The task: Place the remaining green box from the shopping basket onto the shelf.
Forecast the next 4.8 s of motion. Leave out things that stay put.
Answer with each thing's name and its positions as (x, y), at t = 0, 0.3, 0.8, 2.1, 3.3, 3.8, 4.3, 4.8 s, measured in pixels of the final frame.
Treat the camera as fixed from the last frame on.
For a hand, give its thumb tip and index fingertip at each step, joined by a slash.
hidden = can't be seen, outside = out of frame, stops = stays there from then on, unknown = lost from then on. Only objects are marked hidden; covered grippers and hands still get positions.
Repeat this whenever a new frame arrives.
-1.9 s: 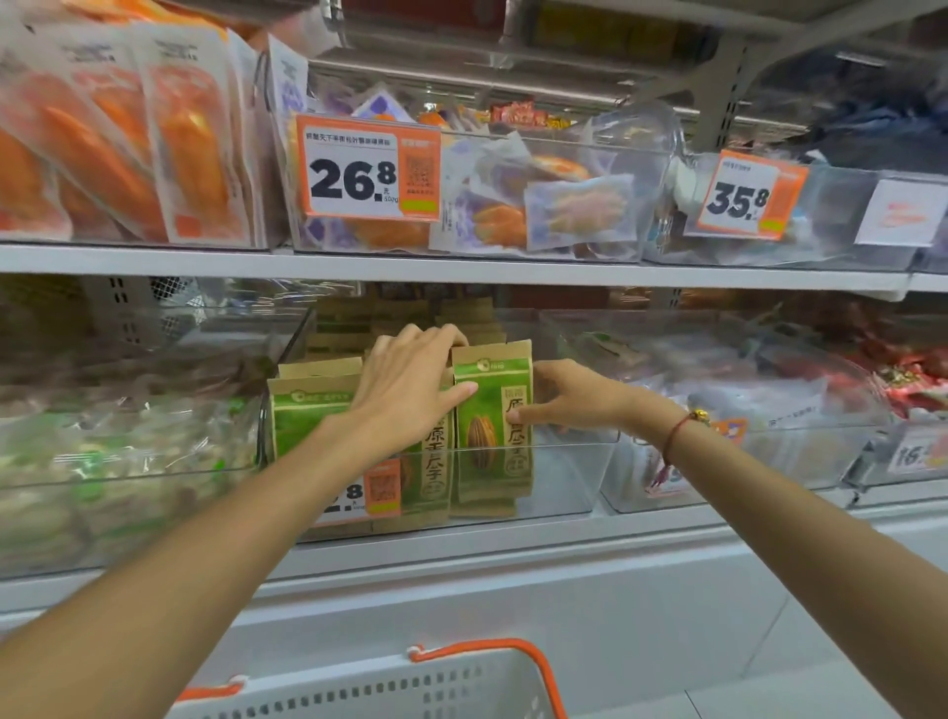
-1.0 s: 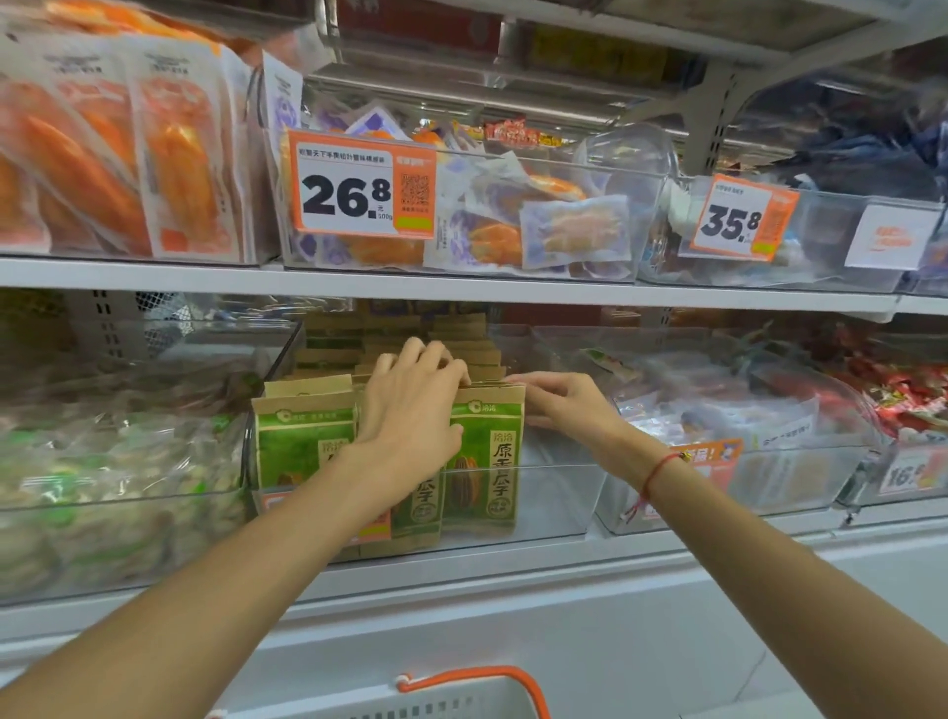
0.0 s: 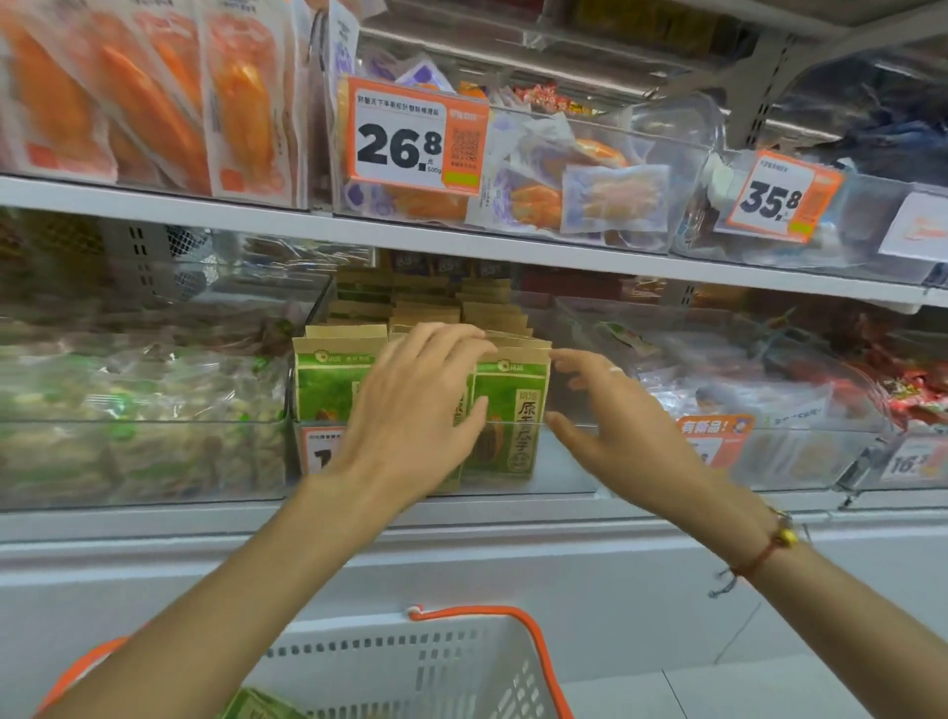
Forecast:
left hand: (491, 395)/(499, 341) (364, 576)/(369, 543) outside outside outside outside outside outside
right hand: (539, 411)/(539, 348) (445, 597)/(424, 551) outside outside outside outside outside outside/(318, 690)

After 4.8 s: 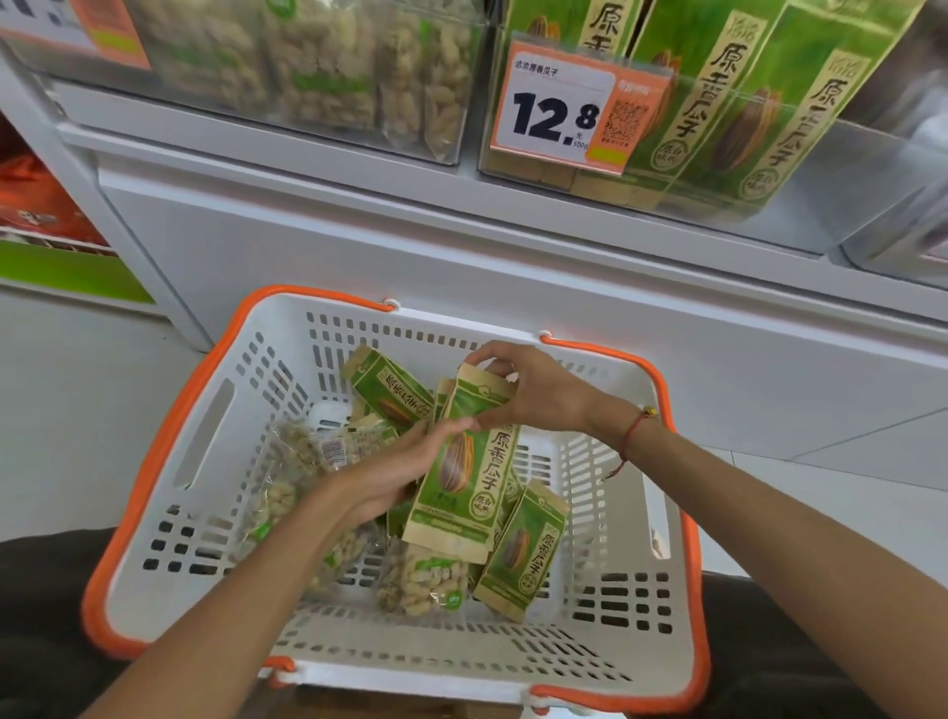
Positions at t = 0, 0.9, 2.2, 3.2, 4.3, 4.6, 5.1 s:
green sunflower seed packet: (432, 445) (892, 214) outside hidden hidden hidden hidden
green sunflower seed packet: (467, 463) hidden outside (876, 3) outside outside hidden
left hand: (475, 414)/(469, 414) (839, 284)/outside outside outside outside outside (485, 381)/(480, 378)
right hand: (469, 424)/(463, 368) (940, 233)/outside outside (815, 31)/outside (889, 38)/(838, 12) outside/(915, 34) (568, 396)/(559, 398)

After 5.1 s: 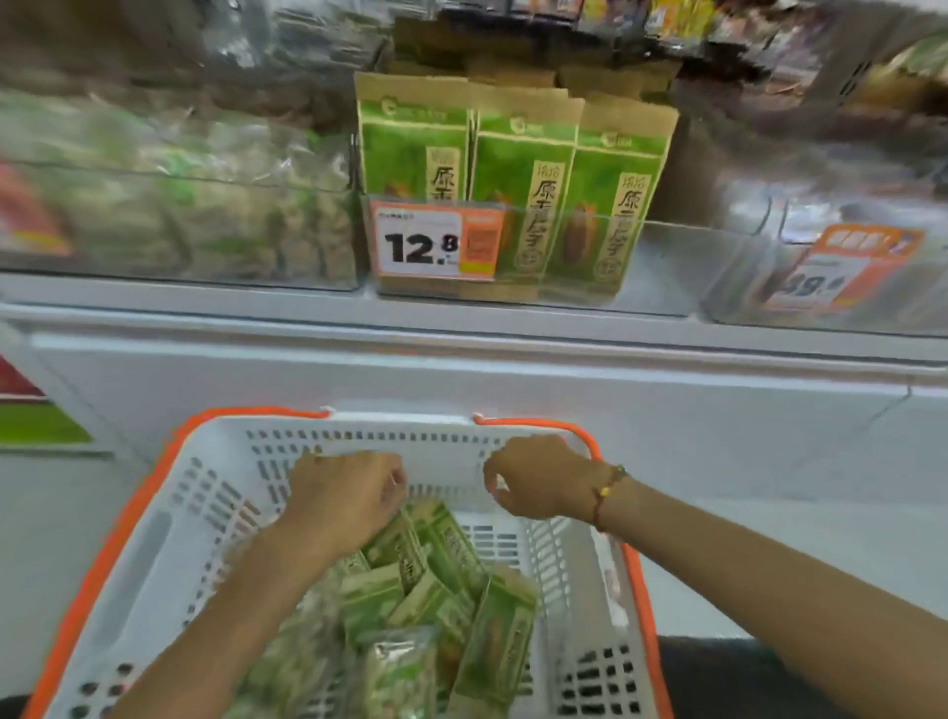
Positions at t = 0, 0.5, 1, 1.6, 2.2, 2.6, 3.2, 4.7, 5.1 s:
green sunflower seed packet: (496, 640) (485, 647) (458, 626) (334, 556) (428, 433) (579, 289) outside (800, 101) hidden
green sunflower seed packet: (430, 611) (430, 611) (430, 611) (453, 645) (531, 446) (585, 323) (889, 144) (730, 122) (690, 164)
left hand: (413, 474)/(412, 470) (411, 662)/(405, 637) (433, 631)/(408, 569) (348, 542)/(350, 535) (442, 413)/(440, 391) (586, 295)/(583, 256) (851, 143)/(783, 90) (642, 158)/(606, 83) (644, 159)/(608, 84)
right hand: (499, 474)/(494, 477) (496, 631)/(501, 568) (459, 598)/(459, 589) (440, 621)/(459, 620) (539, 402)/(555, 404) (607, 295)/(616, 274) (886, 208)/(921, 100) (753, 158)/(720, 131) (710, 147)/(704, 110)

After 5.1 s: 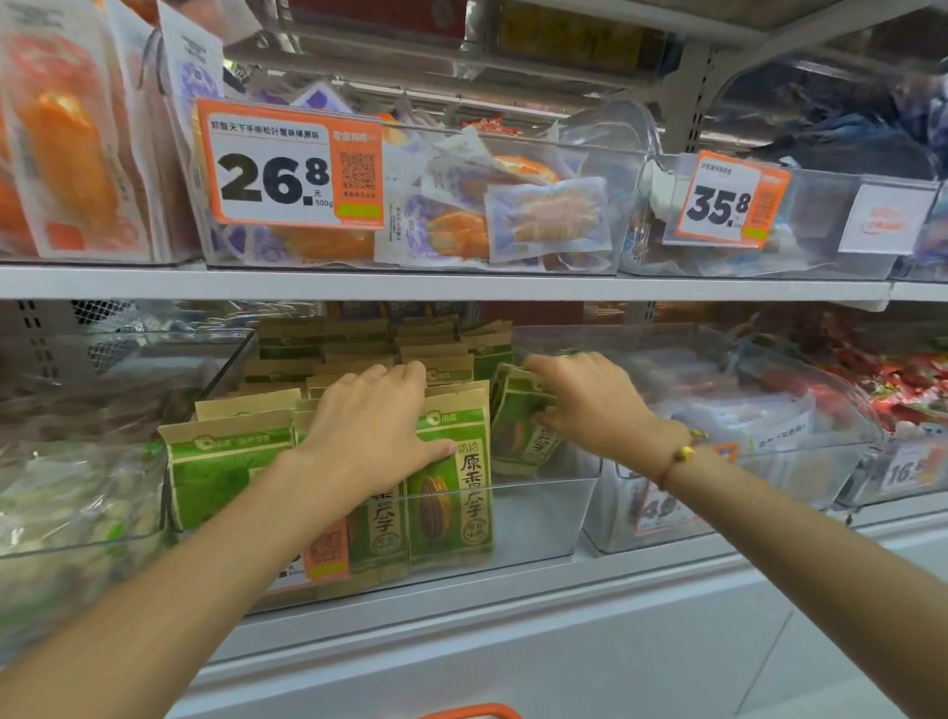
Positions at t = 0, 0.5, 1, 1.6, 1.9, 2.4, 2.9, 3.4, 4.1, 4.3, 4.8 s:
green sunflower seed packet: (521, 420) (506, 408) (502, 404) (509, 400) (503, 407) (502, 399) stops
left hand: (472, 433)/(431, 371) (482, 462)/(444, 376) (478, 463)/(443, 370) (474, 453)/(445, 362) (474, 452)/(446, 361) (465, 421)/(459, 352) outside/(309, 700) outside outside outside outside
right hand: (535, 403)/(522, 373) (494, 386)/(492, 326) (511, 387)/(501, 320) (514, 370)/(500, 361) (507, 388)/(492, 365) (529, 397)/(507, 366) outside outside outside outside outside

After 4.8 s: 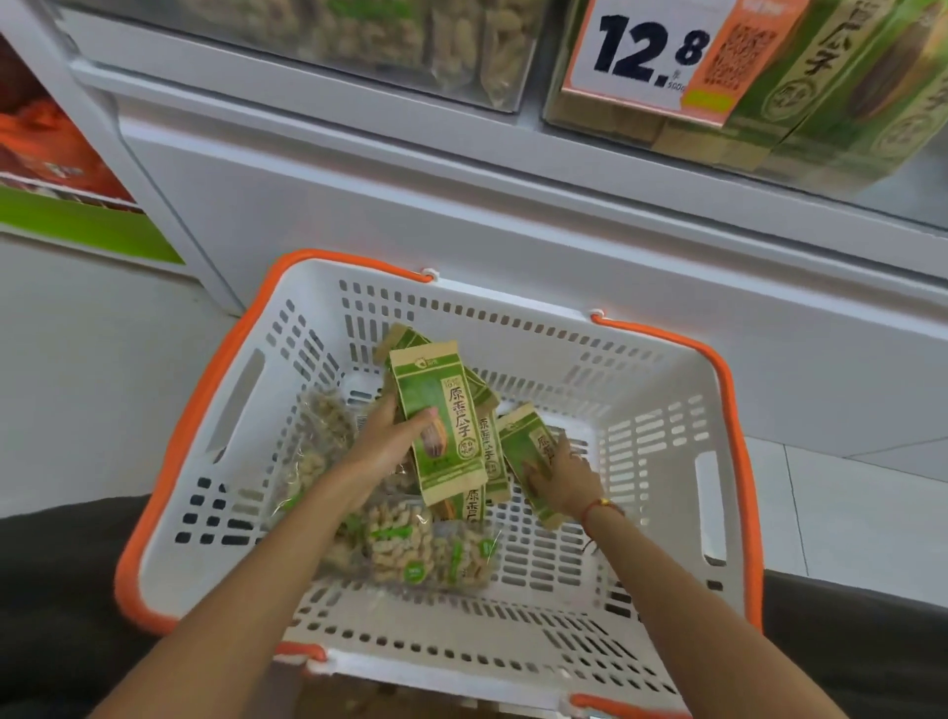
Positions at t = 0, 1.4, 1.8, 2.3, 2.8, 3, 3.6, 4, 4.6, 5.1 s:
green sunflower seed packet: (440, 421) (371, 423) hidden hidden hidden hidden hidden hidden hidden hidden
green sunflower seed packet: (532, 463) (364, 400) (513, 382) outside hidden outside outside hidden hidden hidden
green sunflower seed packet: (407, 348) (456, 379) (581, 344) outside hidden outside outside outside outside outside
left hand: (438, 407)/(436, 393) (357, 381)/(370, 393) (504, 326)/(523, 339) outside unknown
right hand: (521, 463)/(562, 438) (466, 390)/(483, 387) (596, 342)/(591, 340) outside unknown

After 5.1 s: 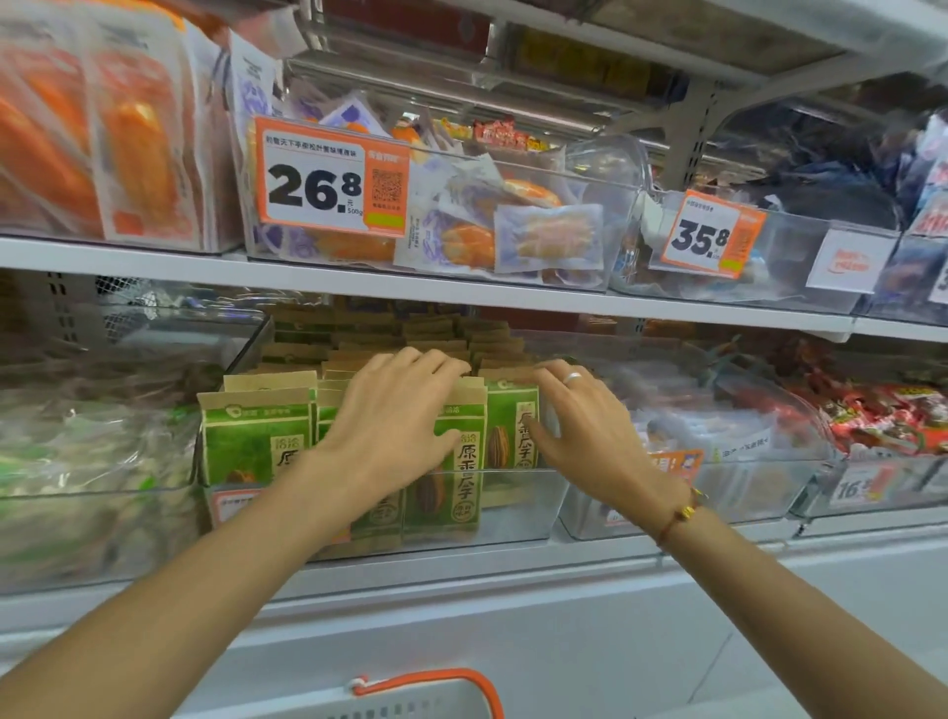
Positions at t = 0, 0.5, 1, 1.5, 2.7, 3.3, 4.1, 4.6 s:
green sunflower seed packet: outside outside outside outside outside (441, 565) hidden hidden
green sunflower seed packet: hidden outside outside outside (360, 698) (481, 527) (526, 433) (523, 448)
left hand: (477, 427)/(478, 352) outside outside outside outside/(340, 708) (439, 551)/(436, 488) (511, 436)/(489, 371) (508, 421)/(503, 352)
right hand: (524, 416)/(515, 372) outside outside outside outside (473, 578)/(470, 481) (535, 438)/(536, 364) (536, 430)/(532, 362)

